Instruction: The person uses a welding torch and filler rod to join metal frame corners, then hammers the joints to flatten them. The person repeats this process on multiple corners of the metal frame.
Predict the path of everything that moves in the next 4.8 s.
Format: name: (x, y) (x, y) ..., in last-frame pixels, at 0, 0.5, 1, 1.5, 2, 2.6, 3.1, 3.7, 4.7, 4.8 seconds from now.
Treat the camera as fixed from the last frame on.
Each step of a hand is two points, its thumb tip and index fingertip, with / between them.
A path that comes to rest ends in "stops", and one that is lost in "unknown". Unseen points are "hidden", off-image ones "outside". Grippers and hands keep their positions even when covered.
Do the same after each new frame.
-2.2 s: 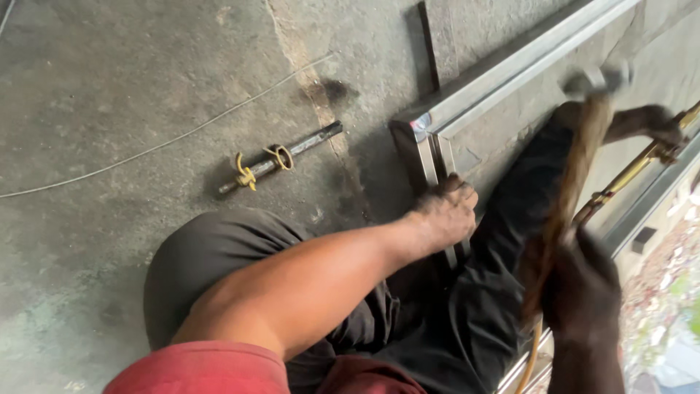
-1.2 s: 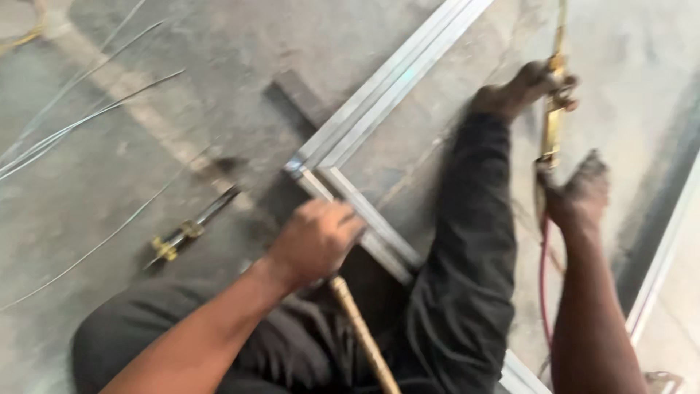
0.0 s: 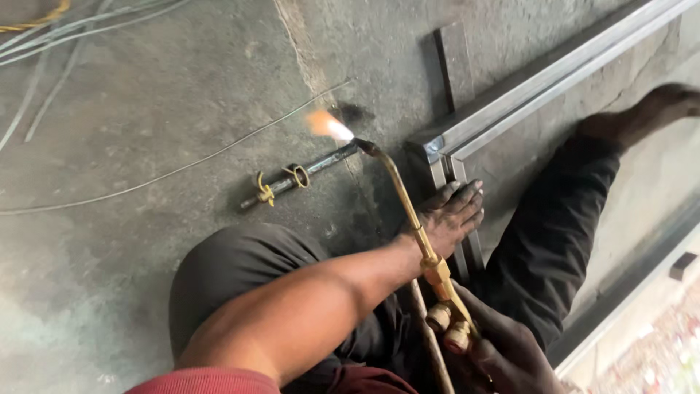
brass welding torch: (433, 266) (433, 258) (423, 250) (416, 252) (412, 253) (420, 241) (415, 244) (410, 242) stops
right hand: (484, 346)/(454, 286) (448, 342)/(461, 285) (430, 332)/(451, 272) (429, 331)/(447, 274) (430, 323)/(448, 273) (427, 318)/(449, 264) (418, 318)/(441, 272) (417, 315)/(437, 271) (417, 314)/(436, 266) (415, 313)/(434, 265)

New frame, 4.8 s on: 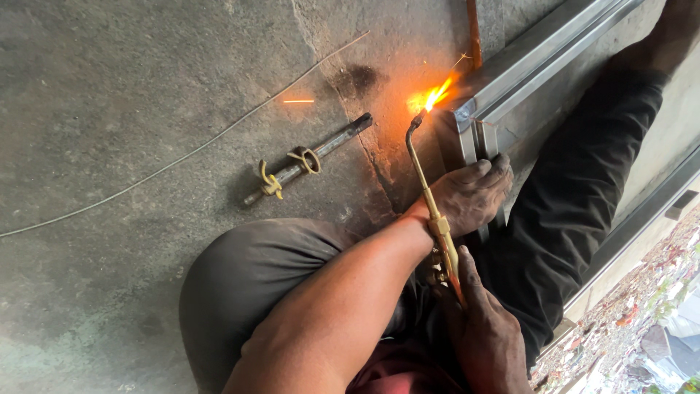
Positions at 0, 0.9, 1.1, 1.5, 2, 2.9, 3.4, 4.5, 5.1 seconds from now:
wooden-handled hammer: (459, 320) (459, 320) (459, 320) (459, 320) (459, 320) (577, 234) (565, 244) outside (528, 69)
brass welding torch: (440, 227) outside outside outside outside stops
left hand: (492, 195)/(496, 177) (482, 200)/(498, 181) (485, 202)/(502, 182) (487, 202)/(499, 184) (496, 202)/(505, 185) (498, 204)/(459, 200) (505, 218)/(472, 199) (503, 221)/(467, 199) (500, 222)/(467, 202)
right hand: (443, 296)/(463, 247) outside outside outside/(689, 155) (639, 166)/(683, 171) (581, 238)/(601, 196) (483, 204)/(468, 171) (599, 36)/(564, 7) (576, 103)/(534, 46)

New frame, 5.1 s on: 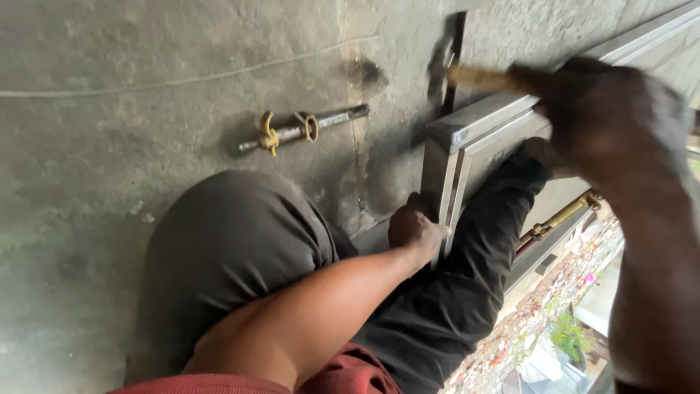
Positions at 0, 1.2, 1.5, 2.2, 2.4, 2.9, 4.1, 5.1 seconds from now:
wooden-handled hammer: (520, 82) (549, 75) (563, 119) (492, 214) (486, 206) (489, 171) stops
brass welding torch: (574, 208) (574, 208) (574, 208) (574, 208) (574, 208) (574, 208) (574, 208) (596, 247)
short flat metal bar: (468, 46) (468, 46) (468, 46) (468, 46) (468, 46) (473, 55) (480, 62) (480, 62)
rectangular steel frame: (509, 113) (509, 113) (509, 113) (509, 113) (509, 113) (577, 96) (525, 101) (525, 101)
left hand: (448, 228)/(423, 207) (450, 230)/(426, 205) (449, 229)/(424, 206) (434, 220)/(401, 215) (434, 221)/(400, 214) (455, 236)/(423, 229) (448, 256)/(434, 246) (28, 151)/(5, 101)
right hand: (539, 121)/(521, 72) (453, 111)/(433, 92) (545, 118)/(500, 89) (502, 199)/(499, 188) (496, 194)/(496, 186) (460, 67)/(500, 51) (550, 222)/(551, 226) (602, 351)/(570, 310)

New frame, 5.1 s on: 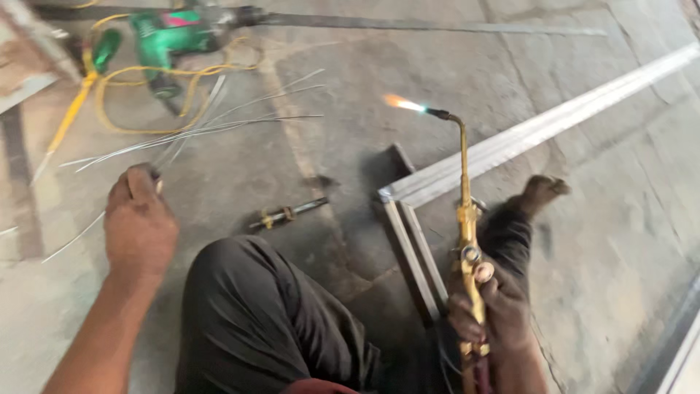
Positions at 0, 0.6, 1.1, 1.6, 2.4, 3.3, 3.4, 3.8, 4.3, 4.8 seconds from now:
brass welding torch: (468, 216) (412, 269) (383, 264) (383, 261) (382, 257) stops
thin filler rod: hidden (302, 92) (318, 120) (309, 133) hidden hidden hidden hidden hidden hidden
left hand: (157, 191)/(156, 177) (318, 95)/(315, 82) (333, 140)/(323, 117) (325, 151)/(317, 132) (330, 149)/(321, 135) (331, 152)/(323, 134) (332, 150)/(324, 135) (332, 151)/(325, 138) (329, 151)/(322, 136) (332, 154)/(329, 141)
right hand: (492, 281)/(468, 264) (424, 330)/(433, 285) (394, 327)/(394, 295) (399, 322)/(387, 288) (396, 318)/(386, 285) (390, 315)/(384, 282) stops

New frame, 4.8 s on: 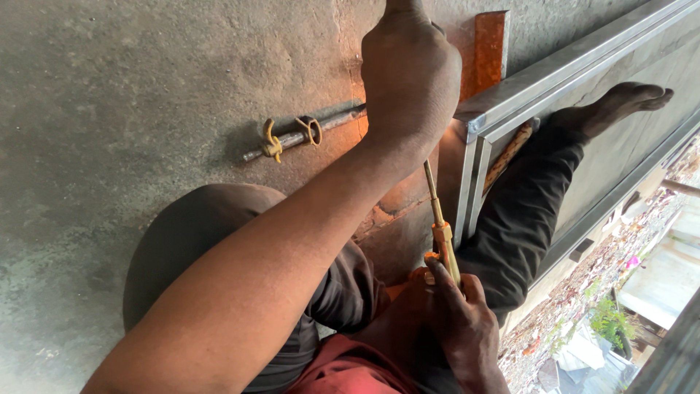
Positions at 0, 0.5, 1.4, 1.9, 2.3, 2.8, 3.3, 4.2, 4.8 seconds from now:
left hand: (418, 38)/(419, 0) (418, 36)/(423, 2) (428, 34)/(435, 44) (431, 32)/(434, 37) (433, 29)/(432, 31) (432, 33)/(436, 36) stops
right hand: (429, 295)/(433, 261) (430, 293)/(434, 261) (429, 297)/(432, 262) (428, 292)/(430, 257) (429, 292)/(431, 258) (428, 293)/(429, 258) (430, 290)/(444, 258) (436, 291)/(463, 256) (435, 290)/(461, 256)

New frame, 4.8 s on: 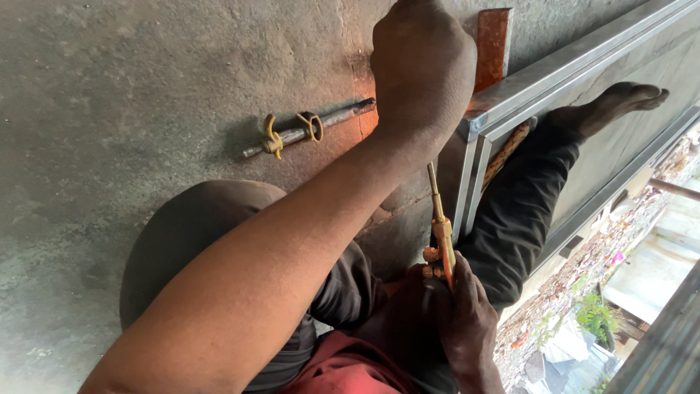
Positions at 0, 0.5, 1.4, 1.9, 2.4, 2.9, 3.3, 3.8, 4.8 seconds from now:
wooden-handled hammer: (506, 152) (506, 152) (506, 152) (506, 152) (506, 152) (506, 152) (506, 152) (517, 164) (416, 191)
brass welding torch: (441, 228) (441, 227) (441, 228) (441, 226) (439, 228) (542, 149) (547, 43) (572, 40) outside
left hand: (434, 29)/(437, 34) (432, 33)/(438, 38) (439, 25)/(444, 36) (442, 27)/(446, 39) (442, 26)/(445, 40) (563, 52)/(505, 84) (573, 84)/(515, 122) (575, 100)/(541, 116) (582, 54)/(560, 57)
right hand: (433, 287)/(460, 253) (431, 290)/(460, 252) (435, 288)/(459, 253) (433, 281)/(458, 252) (429, 286)/(456, 253) (525, 232)/(519, 208) (566, 161)/(560, 144) (503, 164)/(512, 165) (410, 218)/(421, 197)

